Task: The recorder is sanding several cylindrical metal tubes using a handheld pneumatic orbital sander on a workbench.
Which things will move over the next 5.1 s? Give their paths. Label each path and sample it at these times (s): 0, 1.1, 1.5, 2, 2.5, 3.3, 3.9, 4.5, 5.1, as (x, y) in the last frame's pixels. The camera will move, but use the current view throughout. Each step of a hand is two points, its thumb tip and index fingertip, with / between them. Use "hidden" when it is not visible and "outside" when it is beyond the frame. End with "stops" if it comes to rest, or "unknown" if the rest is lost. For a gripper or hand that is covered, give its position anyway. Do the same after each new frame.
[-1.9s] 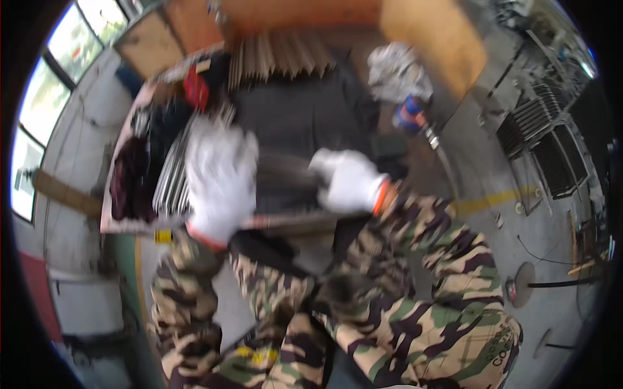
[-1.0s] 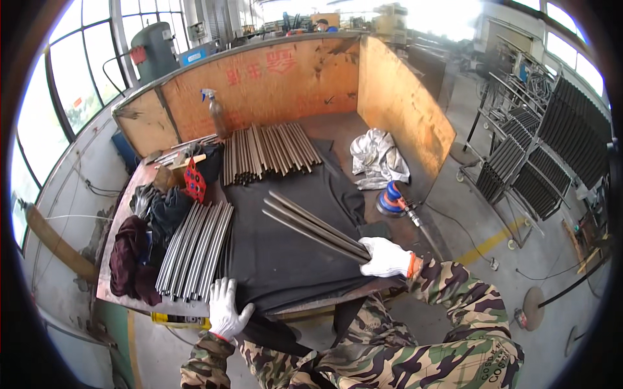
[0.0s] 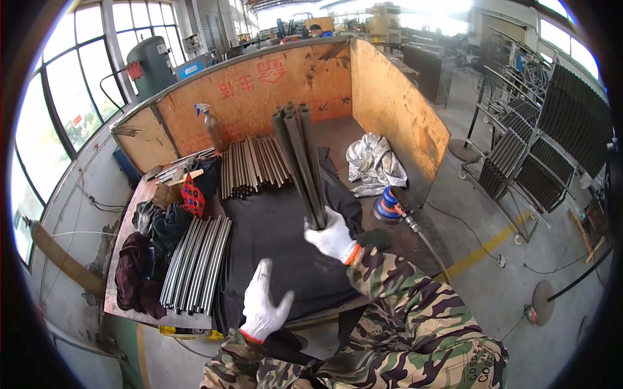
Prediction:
bunch of dark metal tubes: (305, 170) (292, 260) (290, 260) (291, 258) (291, 258) (287, 252) (286, 255) (290, 261) (291, 261)
left hand: (288, 295)/(266, 262) (244, 287)/(241, 278) (245, 287)/(240, 271) (268, 276)/(246, 256) (270, 277)/(246, 257) (265, 263)/(239, 246) (272, 281)/(242, 257) (272, 288)/(245, 259) (275, 286)/(250, 257)
right hand: (305, 229)/(309, 223) (263, 295)/(262, 292) (323, 253)/(323, 231) (322, 254)/(325, 228) (321, 258)/(325, 227) (311, 242)/(317, 213) (319, 257)/(323, 224) (319, 258)/(321, 227) (320, 251)/(320, 231)

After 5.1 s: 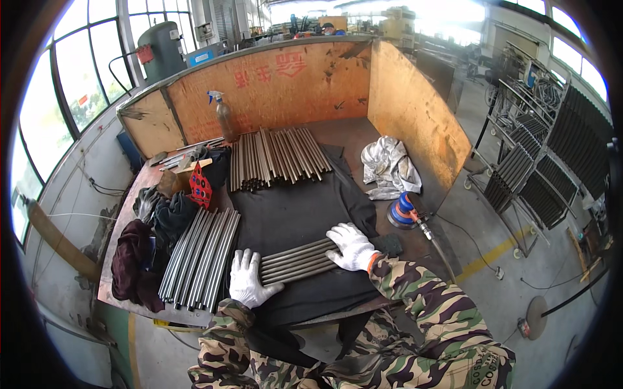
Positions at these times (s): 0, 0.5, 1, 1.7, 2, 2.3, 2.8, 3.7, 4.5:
blue and orange pneumatic orbital sander: (403, 211) (403, 211) (403, 211) (403, 211) (403, 211) (402, 210) (418, 190) (335, 243) (325, 243)
left hand: (279, 286)/(254, 255) (275, 292)/(253, 259) (274, 288)/(252, 255) (272, 287)/(252, 253) (273, 288)/(253, 253) (273, 287)/(253, 253) (273, 285)/(255, 253) (282, 259)/(259, 241) (275, 259)/(256, 241)
right hand: (328, 253)/(329, 233) (332, 251)/(327, 240) (383, 215)/(386, 197) (366, 246)/(362, 225) (379, 248)/(376, 227) (400, 205)/(404, 186) (414, 179)/(419, 170) (330, 236)/(330, 222) (319, 232)/(319, 224)

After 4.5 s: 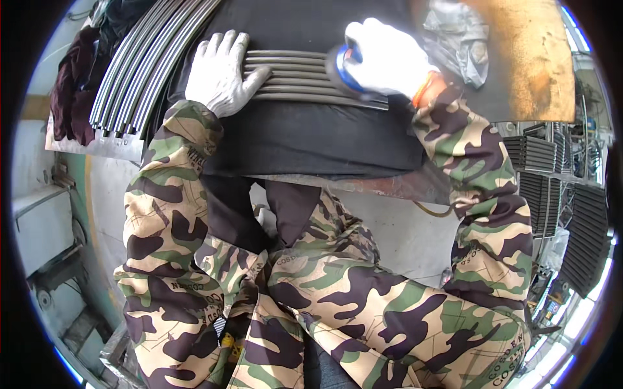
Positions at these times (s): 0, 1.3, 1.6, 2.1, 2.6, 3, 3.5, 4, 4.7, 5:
bunch of dark metal tubes: (302, 77) (297, 82) (306, 83) (303, 88) (300, 90) (299, 94) (306, 93) (303, 93) (291, 88) (292, 87)
blue and orange pneumatic orbital sander: (349, 68) (338, 77) (353, 81) (359, 86) (355, 96) (357, 85) (361, 95) (349, 92) (319, 92) (321, 87)
left hand: (262, 65)/(244, 33) (262, 72)/(244, 39) (267, 70)/(247, 37) (263, 77)/(244, 43) (262, 79)/(244, 46) (255, 84)/(244, 56) (264, 82)/(251, 54) (264, 82)/(252, 52) (271, 76)/(256, 46) (272, 69)/(253, 41)
right hand: (348, 50)/(352, 40) (337, 69)/(341, 57) (353, 72)/(355, 57) (360, 79)/(361, 67) (359, 83)/(360, 69) (357, 75)/(364, 64) (364, 82)/(365, 68) (352, 83)/(354, 68) (319, 75)/(321, 63) (323, 71)/(332, 57)

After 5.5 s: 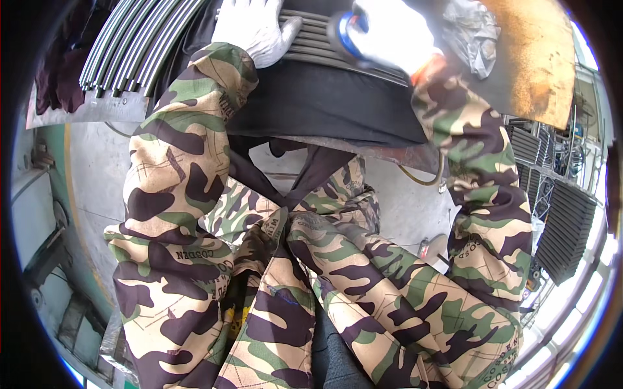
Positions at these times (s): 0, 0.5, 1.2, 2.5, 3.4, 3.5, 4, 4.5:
bunch of dark metal tubes: (317, 40) (318, 36) (323, 38) (304, 32) (310, 44) (309, 44) (316, 48) (323, 48)
blue and orange pneumatic orbital sander: (349, 34) (353, 27) (381, 44) (341, 33) (335, 20) (336, 19) (350, 29) (371, 56)
left hand: (295, 18)/outside (294, 11)/outside (287, 8)/outside (284, 10)/outside (280, 19)/outside (279, 18)/outside (278, 27)/(275, 1) (273, 26)/(270, 0)
right hand: (354, 21)/(366, 13) (359, 15)/(369, 8) (391, 33)/(400, 26) (352, 19)/(355, 10) (345, 2)/outside (345, 5)/outside (360, 13)/(367, 5) (384, 43)/(391, 35)

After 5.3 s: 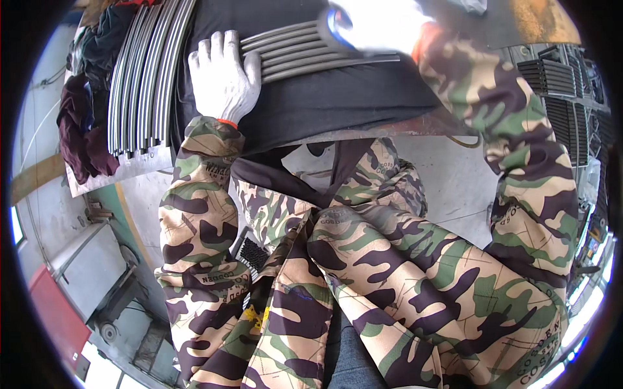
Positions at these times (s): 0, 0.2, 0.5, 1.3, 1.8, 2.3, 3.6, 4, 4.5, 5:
bunch of dark metal tubes: (302, 50) (303, 48) (293, 52) (285, 53) (296, 53) (308, 46) (307, 48) (306, 44) stops
blue and orange pneumatic orbital sander: (339, 26) (336, 25) (312, 29) (311, 48) (298, 24) (347, 34) (357, 40) (349, 25) (338, 36) (332, 22)
right hand: (342, 18)/(347, 6) (335, 15)/(341, 4) (313, 18)/(318, 6) (306, 28)/(312, 14) (296, 11)/outside (348, 16)/(355, 5) (360, 25)/(364, 13) (348, 10)/outside (340, 20)/(345, 7) (331, 13)/(337, 2)

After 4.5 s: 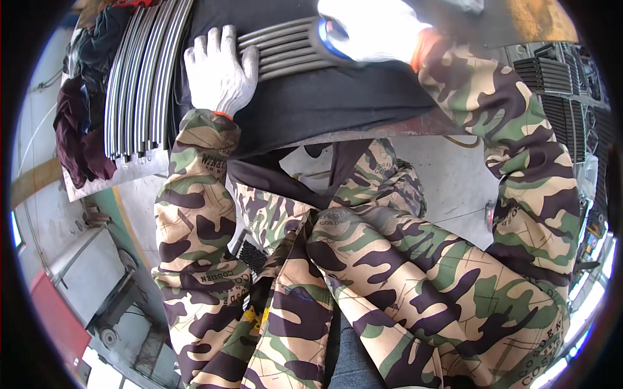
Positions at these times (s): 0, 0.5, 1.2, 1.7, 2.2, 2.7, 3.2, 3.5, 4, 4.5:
bunch of dark metal tubes: (297, 47) (296, 47) (276, 57) (290, 54) (286, 56) (299, 55) (301, 53) (303, 53) (296, 55) (291, 58)
blue and orange pneumatic orbital sander: (332, 37) (326, 23) (281, 34) (287, 21) (298, 33) (293, 17) (325, 12) (336, 12) (334, 43) (309, 36)
right hand: (333, 20)/(338, 8) (325, 14)/(330, 3) (279, 23)/(283, 10) (282, 7)/outside (299, 15)/(302, 4) (290, 2)/outside outside (335, 2)/outside (337, 28)/(341, 16) (310, 27)/(313, 15)

